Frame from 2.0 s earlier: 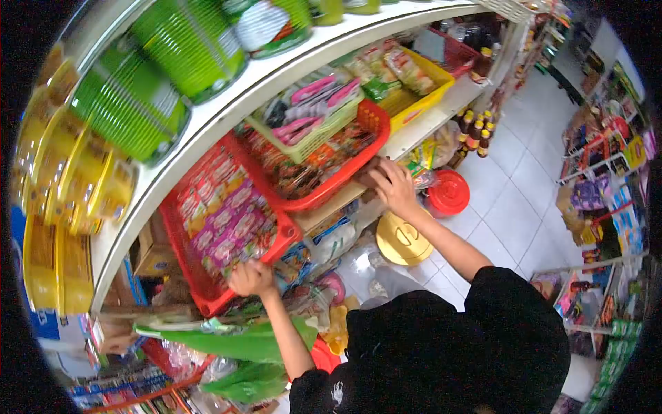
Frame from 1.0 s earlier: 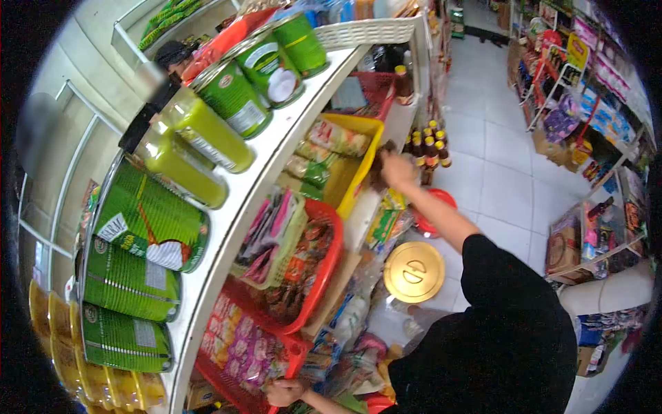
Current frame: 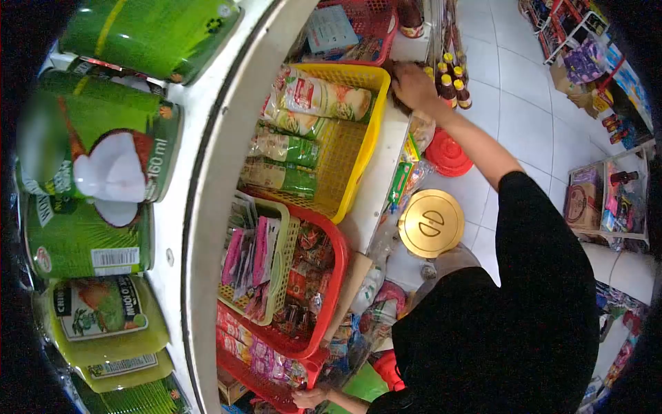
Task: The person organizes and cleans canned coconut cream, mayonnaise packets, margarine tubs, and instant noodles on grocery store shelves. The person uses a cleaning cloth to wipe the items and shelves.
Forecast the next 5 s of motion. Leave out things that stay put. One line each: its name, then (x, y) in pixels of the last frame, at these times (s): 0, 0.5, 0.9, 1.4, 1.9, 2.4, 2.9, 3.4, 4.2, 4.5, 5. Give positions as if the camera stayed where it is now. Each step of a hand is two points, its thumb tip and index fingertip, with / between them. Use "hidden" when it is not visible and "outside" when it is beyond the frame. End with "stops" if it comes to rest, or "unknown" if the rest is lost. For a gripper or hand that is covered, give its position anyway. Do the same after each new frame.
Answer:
brown cleaning cloth: (396, 85) (395, 71) (371, 179) (403, 102) (364, 235) (397, 113) (378, 165) (363, 236) (408, 91) (403, 80) (408, 79)
wrapped Aji-Mayo mayonnaise bottle: (325, 98) (325, 98) (325, 98) (325, 98) (325, 98) (325, 98) (325, 98) (325, 98) (325, 98) (325, 98) (353, 107)
left hand: (297, 391)/(291, 392) (296, 392)/(291, 391) (295, 390)/(293, 388) (294, 391)/(292, 390) (295, 392)/(290, 390) (288, 390)/(295, 387) (290, 390)/(297, 386) (290, 391)/(294, 387) (290, 383)/(288, 377) (339, 102)/(333, 116) (333, 86)/(322, 95)
right hand: (396, 80)/(399, 73) (394, 64)/(398, 51) (375, 201)/(379, 188) (406, 105)/(404, 91) (375, 247)/(370, 231) (408, 116)/(406, 102) (389, 172)/(388, 159) (365, 245)/(361, 232) (402, 82)/(399, 70) (407, 72)/(403, 61) (413, 75)/(407, 64)

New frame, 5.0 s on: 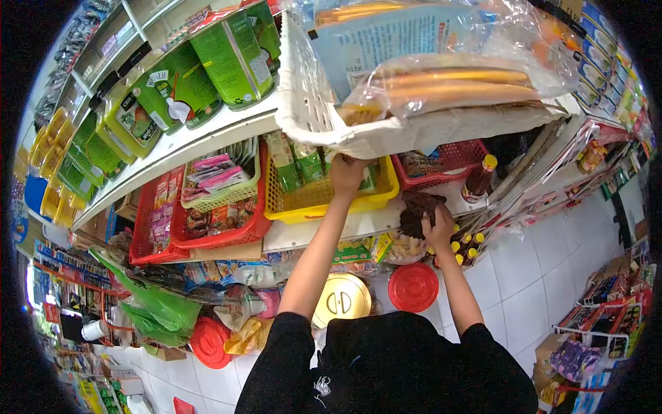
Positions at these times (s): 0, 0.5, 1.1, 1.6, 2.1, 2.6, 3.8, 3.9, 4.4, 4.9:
brown cleaning cloth: (419, 213) (421, 233) (379, 267) (382, 266) (337, 261) (311, 291) (220, 310) (209, 300) (202, 285) (203, 293)
wrapped Aji-Mayo mayonnaise bottle: (341, 185) (324, 220) (327, 260) (327, 269) (356, 317) (272, 304) (207, 342) (223, 345) (225, 339) (198, 328)
left hand: (366, 160)/(358, 157) (327, 248)/(338, 220) (326, 279)/(349, 255) (323, 283)/(333, 271) (363, 307)/(363, 294) (292, 317)/(286, 304) (219, 346)/(220, 336) (233, 347)/(240, 344) (235, 351)/(226, 334) (223, 373)/(204, 340)
right hand: (424, 215)/(433, 205) (429, 234)/(431, 223) (386, 260)/(380, 256) (392, 258)/(386, 253) (356, 274)/(340, 250) (309, 319)/(310, 280) (234, 347)/(234, 312) (229, 331)/(229, 319) (200, 295)/(204, 276) (199, 292)/(195, 284)

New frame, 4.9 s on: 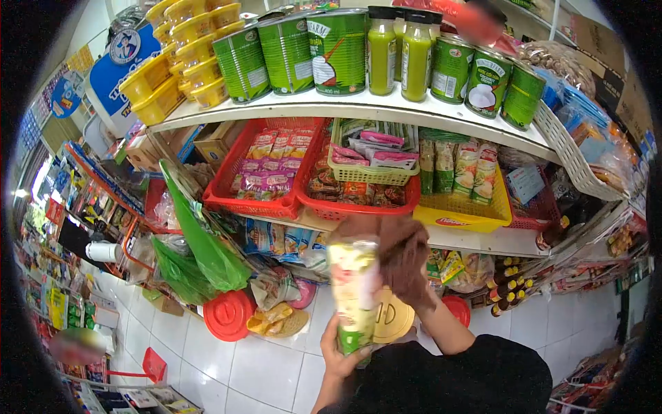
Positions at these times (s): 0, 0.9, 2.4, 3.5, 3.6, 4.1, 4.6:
brown cleaning cloth: (395, 254) (310, 348) (437, 307) (511, 255) (527, 237) (478, 271) (482, 291)
wrapped Aji-Mayo mayonnaise bottle: (354, 292) (256, 262) (453, 180) (489, 268) (489, 272) (483, 222) (502, 231)
left hand: (368, 347)/(340, 309) (246, 318)/(267, 277) (468, 189)/(451, 171) (483, 276)/(488, 260) (488, 273)/(492, 260) (475, 247)/(478, 242) (494, 241)/(490, 224)
right hand: (402, 250)/(374, 243) (331, 369)/(315, 353) (441, 309)/(446, 296) (500, 271)/(514, 247) (522, 250)/(525, 227) (465, 293)/(469, 276) (473, 299)/(478, 283)

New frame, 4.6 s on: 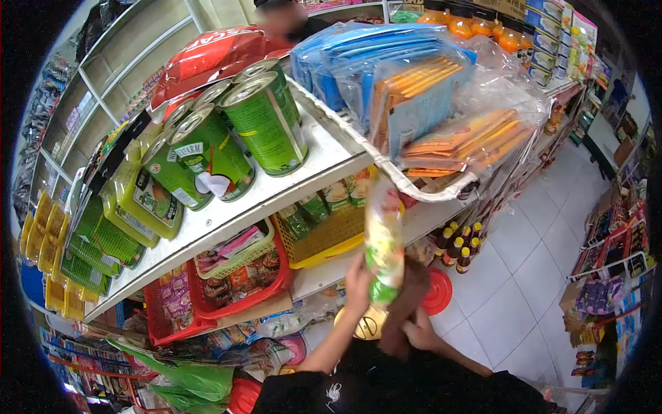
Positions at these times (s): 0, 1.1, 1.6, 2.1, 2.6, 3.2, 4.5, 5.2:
brown cleaning cloth: (405, 305) (381, 310) (393, 303) (410, 294) (417, 296) (415, 307) (341, 311) (317, 371)
wrapped Aji-Mayo mayonnaise bottle: (384, 246) (365, 197) hidden hidden hidden hidden (350, 194) (350, 194)
wrapped Aji-Mayo mayonnaise bottle: (335, 196) hidden hidden hidden hidden hidden (287, 324) (259, 356)
left hand: (377, 267)/(368, 246) (373, 206)/(353, 189) (364, 207)/(359, 192) (358, 226)/(353, 210) (359, 221)/(353, 207) (356, 213)/(349, 200) (282, 342)/(282, 316) (258, 382)/(261, 361)
right hand: (397, 322)/(399, 297) (380, 314)/(376, 305) (396, 300)/(389, 299) (415, 288)/(409, 289) (421, 287)/(414, 290) (422, 298)/(414, 299) (346, 312)/(344, 299) (322, 402)/(312, 384)

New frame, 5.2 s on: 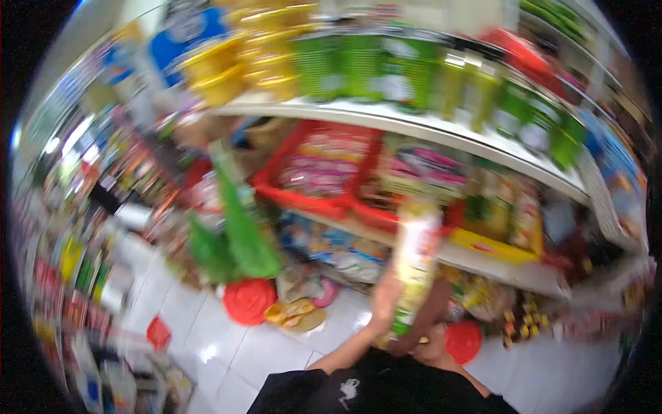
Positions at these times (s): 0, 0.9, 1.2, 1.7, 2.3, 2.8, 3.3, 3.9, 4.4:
brown cleaning cloth: (426, 316) (318, 301) (314, 334) (348, 317) (365, 296) (348, 321) (373, 305) (331, 367) (313, 356)
wrapped Aji-Mayo mayonnaise bottle: (415, 267) (294, 311) (275, 306) (326, 325) (339, 322) (337, 314) (346, 302) (303, 297) (261, 359)
left hand: (398, 287)/(406, 273) (307, 359)/(292, 305) (282, 344)/(277, 299) (336, 345)/(324, 301) (342, 334)/(334, 295) (321, 324)/(350, 319) (322, 347)/(337, 328) (290, 350)/(301, 338) (279, 377)/(262, 347)
right hand: (403, 345)/(408, 325) (301, 299)/(307, 268) (298, 330)/(307, 284) (320, 289)/(317, 246) (334, 289)/(333, 247) (329, 305)/(309, 280) (359, 250)/(321, 252) (312, 358)/(298, 334) (312, 369)/(292, 344)

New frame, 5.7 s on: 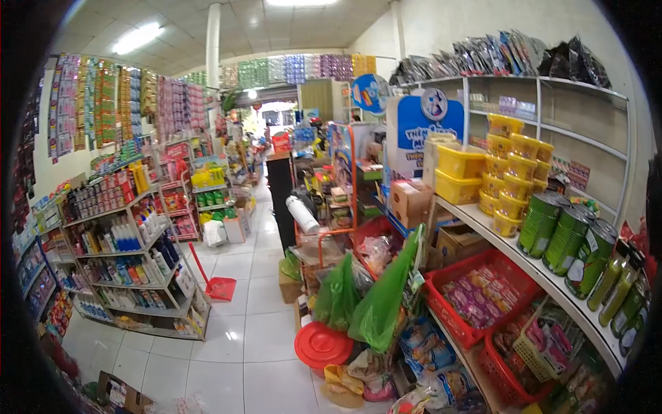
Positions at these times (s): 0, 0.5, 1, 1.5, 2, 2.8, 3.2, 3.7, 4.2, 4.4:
wrapped Aji-Mayo mayonnaise bottle: hidden (412, 406) (329, 412) outside outside (371, 399) outside outside outside outside

